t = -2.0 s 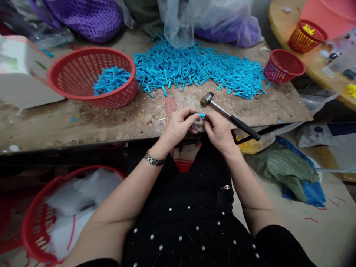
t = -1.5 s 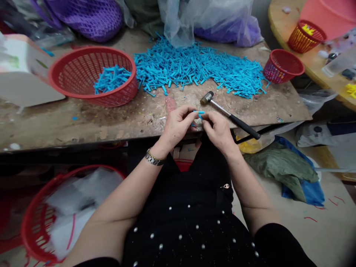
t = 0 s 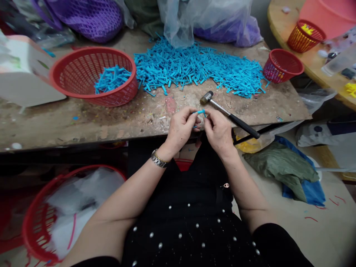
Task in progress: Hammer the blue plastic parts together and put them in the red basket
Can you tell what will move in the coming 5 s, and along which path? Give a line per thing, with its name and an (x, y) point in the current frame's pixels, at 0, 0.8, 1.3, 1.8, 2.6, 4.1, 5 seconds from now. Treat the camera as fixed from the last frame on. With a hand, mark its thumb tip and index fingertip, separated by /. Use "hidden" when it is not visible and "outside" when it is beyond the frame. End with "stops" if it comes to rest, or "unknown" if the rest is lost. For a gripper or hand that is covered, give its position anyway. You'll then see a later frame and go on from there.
right hand: (207, 119)/(200, 113) (209, 118)/(203, 115) (209, 120)/(202, 115) (209, 120)/(202, 116) (207, 122)/(201, 120) (229, 116)/(226, 114) (230, 126)/(223, 117)

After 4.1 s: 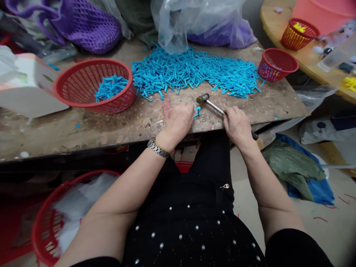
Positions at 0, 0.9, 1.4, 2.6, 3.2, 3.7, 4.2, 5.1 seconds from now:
small hammer with black handle: (224, 113) (224, 122) (222, 124) (224, 117) stops
blue plastic pin: hidden hidden hidden hidden hidden (217, 91) (220, 94) (203, 123)
left hand: (191, 111)/(194, 115) (192, 112)/(193, 117) (191, 112)/(194, 117) (87, 74)/(80, 62) (163, 99)/(168, 102) (181, 108)/(185, 111) (195, 110)/(195, 108) (209, 117)/(201, 125)
right hand: (225, 116)/(222, 115) (225, 126)/(219, 118) (224, 128)/(218, 119) (223, 106)/(220, 105) (218, 87)/(214, 89) (220, 94)/(216, 96) (222, 97)/(220, 95) (205, 122)/(202, 125)

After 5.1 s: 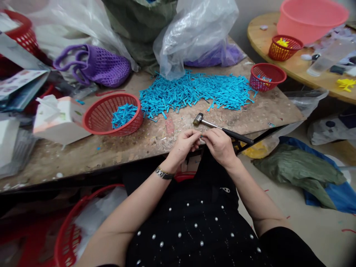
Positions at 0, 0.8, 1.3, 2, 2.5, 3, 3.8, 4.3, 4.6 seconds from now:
blue plastic pin: (201, 137) (210, 133) (206, 131) (199, 122) (199, 123) (199, 121) hidden hidden hidden
blue plastic tube piece: hidden hidden (174, 110) (194, 121) (197, 127) (195, 123) (196, 124) (198, 126) (198, 123)
left hand: (204, 132)/(198, 139) (177, 112)/(176, 113) (174, 112)/(175, 116) (195, 129)/(190, 135) (199, 128)/(200, 129) (196, 123)/(196, 128) (195, 125)/(196, 130) (196, 127)/(197, 132) (198, 124)/(200, 126)
right hand: (202, 137)/(200, 139) (214, 135)/(210, 135) (210, 133)/(206, 130) (199, 125)/(198, 121) (200, 126)/(199, 126) (203, 126)/(198, 122) (202, 128)/(195, 123) (204, 130)/(197, 126) (205, 128)/(201, 122)

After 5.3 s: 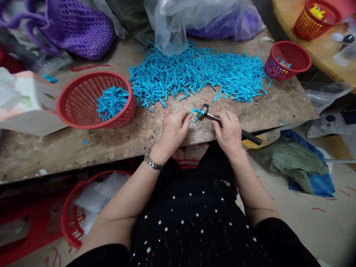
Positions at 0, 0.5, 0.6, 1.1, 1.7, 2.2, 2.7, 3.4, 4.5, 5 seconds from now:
small hammer with black handle: (228, 125) (225, 122) (224, 120) (227, 109) (222, 122) (226, 127) stops
blue plastic tube piece: (197, 113) (192, 111) (193, 112) (193, 113) (189, 109) (110, 83) hidden hidden hidden hidden
blue plastic tube piece: hidden hidden hidden hidden hidden hidden hidden (184, 98) (201, 112) (198, 111)
left hand: (191, 116)/(190, 124) (187, 113)/(188, 117) (187, 113)/(189, 117) (187, 114)/(189, 119) (184, 110)/(186, 113) (110, 87)/(115, 92) (180, 99)/(184, 98) (178, 95)/(181, 99) (200, 114)/(204, 113) (197, 113)/(197, 113)
right hand: (213, 121)/(212, 120) (222, 120)/(220, 120) (223, 120)/(219, 117) (224, 117)/(218, 98) (219, 121)/(214, 113) (218, 123)/(215, 117) (218, 123)/(215, 117) (217, 120)/(213, 116) (203, 115)/(196, 112) (222, 94)/(216, 92)

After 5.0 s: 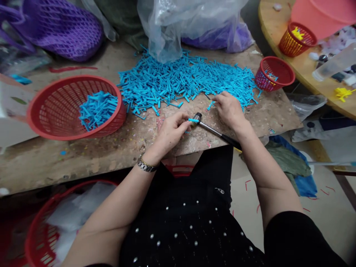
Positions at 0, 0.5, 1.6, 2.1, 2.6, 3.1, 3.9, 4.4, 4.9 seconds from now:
blue plastic tube piece: (193, 120) (194, 123) (200, 122) (202, 126) stops
blue plastic pin: hidden (211, 104) (199, 118) (205, 128) (202, 135) (204, 129) (207, 126) hidden hidden
left hand: (192, 122)/(192, 122) (193, 124)/(194, 124) (202, 123)/(200, 122) (202, 126)/(200, 127) (204, 130)/(202, 129) (201, 128)/(199, 127) (202, 128)/(200, 129) (200, 128)/(200, 129) (201, 130)/(201, 132)
right hand: (216, 103)/(210, 101) (214, 99)/(212, 104) (208, 126)/(207, 130) (207, 132)/(205, 137) (202, 131)/(205, 134) (203, 134)/(202, 128) (210, 132)/(204, 127) (210, 133)/(203, 127) (209, 136)/(202, 130)

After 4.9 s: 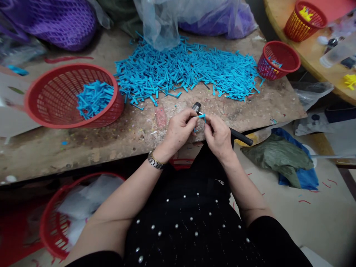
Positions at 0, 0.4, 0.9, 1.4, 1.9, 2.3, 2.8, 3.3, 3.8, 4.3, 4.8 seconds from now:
small hammer with black handle: (222, 126) (222, 126) (222, 126) (220, 124) (219, 126) (213, 116) (206, 118) (216, 102) (214, 114) (217, 124) (217, 124)
blue plastic tube piece: (201, 116) (201, 118) (202, 113) (185, 108) (182, 106) (184, 107) (184, 109) (184, 107) (183, 107) hidden hidden
left hand: (199, 119)/(199, 121) (198, 120)/(198, 124) (199, 119)/(198, 121) (176, 110)/(178, 115) (176, 105)/(179, 107) (179, 107)/(181, 110) (179, 108)/(183, 111) (179, 108)/(181, 111) (177, 107)/(180, 110) (139, 92)/(144, 99) (137, 89)/(133, 82)
right hand: (208, 125)/(200, 120) (207, 126)/(200, 122) (208, 122)/(205, 112) (214, 120)/(213, 120) (214, 122)/(211, 122) (214, 118)/(207, 113) (204, 119)/(197, 111) (214, 112)/(207, 87) (214, 115)/(208, 106) (211, 120)/(207, 118) (210, 120)/(208, 116)

